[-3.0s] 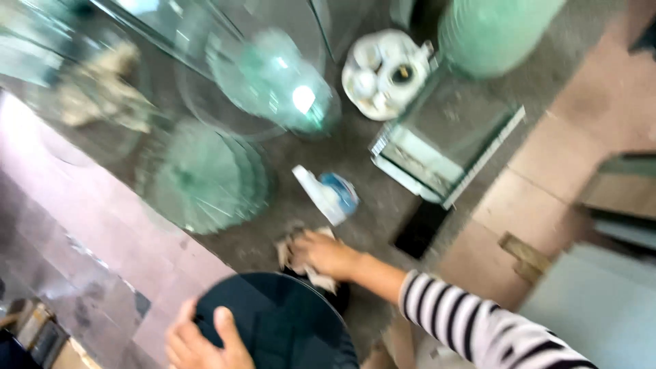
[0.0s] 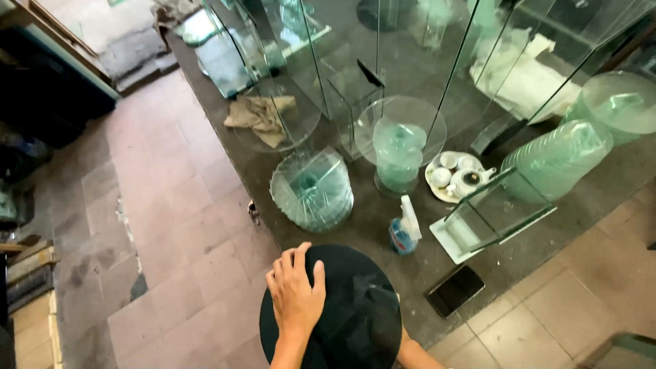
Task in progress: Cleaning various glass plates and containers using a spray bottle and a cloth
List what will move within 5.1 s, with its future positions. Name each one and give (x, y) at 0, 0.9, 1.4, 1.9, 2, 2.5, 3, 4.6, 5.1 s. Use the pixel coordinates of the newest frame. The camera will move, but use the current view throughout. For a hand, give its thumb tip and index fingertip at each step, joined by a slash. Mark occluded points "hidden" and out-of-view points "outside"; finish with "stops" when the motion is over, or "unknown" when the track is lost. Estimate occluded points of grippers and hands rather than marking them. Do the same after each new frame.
black round glass stand with marble-filled column: (336, 307) (322, 318) (329, 313) (283, 310) (282, 321) outside outside (322, 318) (316, 329)
beige cleaning cloth: hidden (426, 340) (395, 335) (322, 306) (316, 342) (335, 321) (330, 332) (372, 306) (439, 214)
left hand: (317, 261)/(310, 245) (281, 280)/(282, 258) (282, 302)/(277, 298) (258, 292)/(257, 311) (252, 278)/(255, 305) (229, 307)/(243, 332) (231, 312)/(246, 333) (264, 279)/(264, 307) unknown

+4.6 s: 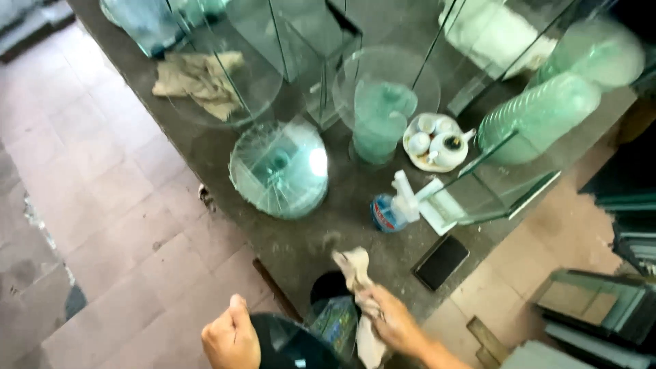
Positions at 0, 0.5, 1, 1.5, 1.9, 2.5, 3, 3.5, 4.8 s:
black round glass stand with marble-filled column: (313, 333) (309, 352) outside outside outside outside outside outside (300, 360)
beige cleaning cloth: (362, 302) (454, 205) (327, 267) (333, 299) (316, 296) (351, 242) (377, 312) (336, 279) (344, 305)
right hand: (378, 317)/(358, 296) (458, 223)/(461, 193) (338, 280)/(349, 292) (348, 303)/(330, 293) (332, 307)/(336, 298) (346, 269)/(360, 270) (363, 319)/(379, 338) (347, 286)/(347, 284) (339, 305)/(335, 299)

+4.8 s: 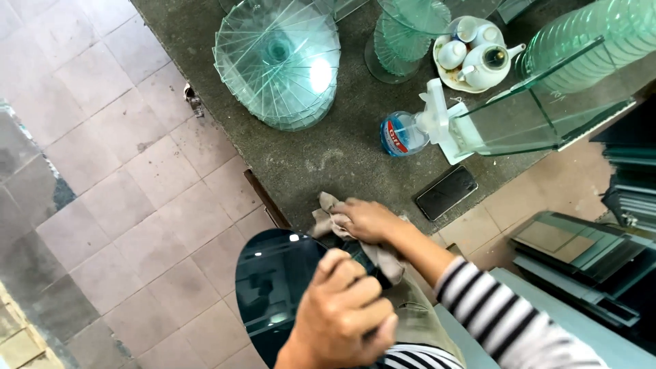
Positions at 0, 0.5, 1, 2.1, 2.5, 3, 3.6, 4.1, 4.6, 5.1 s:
black round glass stand with marble-filled column: (302, 282) (303, 309) (309, 278) (319, 272) (341, 266) (322, 263) (311, 273) (314, 281) (317, 279) (349, 267)
beige cleaning cloth: (343, 225) (368, 253) (372, 251) (440, 262) (365, 222) (392, 193) (384, 194) stops
blue spray bottle with white trigger: (412, 128) (412, 128) (412, 128) (412, 128) (412, 128) (412, 128) (422, 200) (405, 260) (438, 236) (415, 128)
left hand: (393, 312)/(373, 316) (348, 349)/(334, 352) (320, 278)/(319, 261) (357, 285)/(350, 282) (375, 267)/(363, 261) (342, 263)/(336, 266) (326, 289)/(326, 288) (331, 298)/(331, 295) (343, 295)/(339, 290) (389, 268)/(373, 269)
right hand: (338, 225)/(334, 219) (344, 236)/(361, 232) (353, 209)/(372, 216) (444, 239)/(437, 233) (379, 229)/(362, 223) (407, 201)/(399, 171) (398, 210)/(394, 180) (388, 263)/(399, 266) (409, 229)/(407, 217) (406, 148)/(443, 104)

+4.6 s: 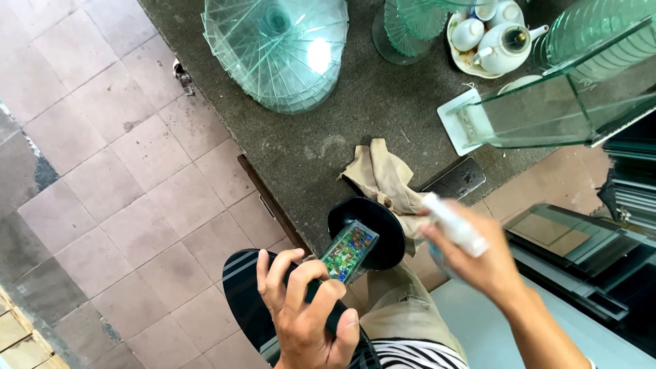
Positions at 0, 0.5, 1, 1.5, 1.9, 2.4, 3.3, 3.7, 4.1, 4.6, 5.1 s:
black round glass stand with marble-filled column: (320, 287) (358, 275) (382, 273) (365, 284) (336, 287) (345, 281) (357, 273) (355, 270) (349, 262) (346, 242) (329, 243)
beige cleaning cloth: (386, 184) (386, 184) (385, 193) (399, 194) (431, 215) (421, 206) (424, 204) (411, 224) (380, 220) (380, 225) (395, 185)
blue spray bottle with white trigger: (451, 236) (427, 115) (418, 119) stops
left hand: (350, 309)/(344, 299) (404, 279)/(383, 277) (424, 293)/(395, 305) (431, 305)/(402, 311) (399, 294)/(377, 298) (412, 284)/(389, 292) (413, 276)/(391, 285) (406, 264)/(390, 276) (340, 233)/(336, 252) (290, 170)/(296, 193) (252, 178)/(259, 194)
right hand: (421, 228)/(418, 214) (421, 137)/(464, 88) (388, 187)/(371, 169) (360, 225)/(357, 235) (399, 243)/(374, 232) (385, 224)/(362, 205) (389, 233)/(362, 219) (420, 201)/(380, 185) (378, 205)/(385, 206) (387, 207)/(392, 204) (388, 188)/(370, 165)

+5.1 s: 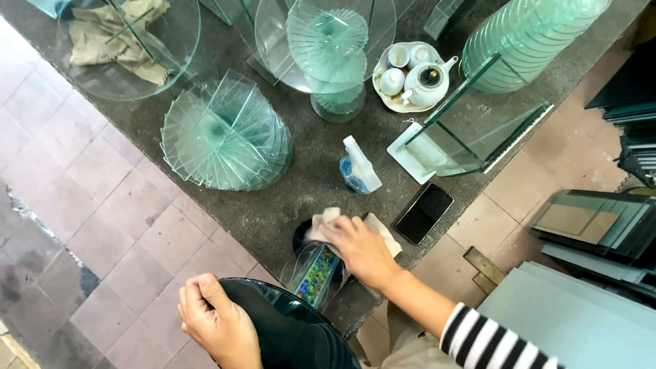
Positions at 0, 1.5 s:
black round glass stand with marble-filled column: (287, 313) (349, 291)
beige cleaning cloth: (357, 234) (430, 299)
left hand: (204, 277)/(217, 286) (334, 211)/(308, 219)
right hand: (343, 242)/(322, 226) (404, 319)/(392, 313)

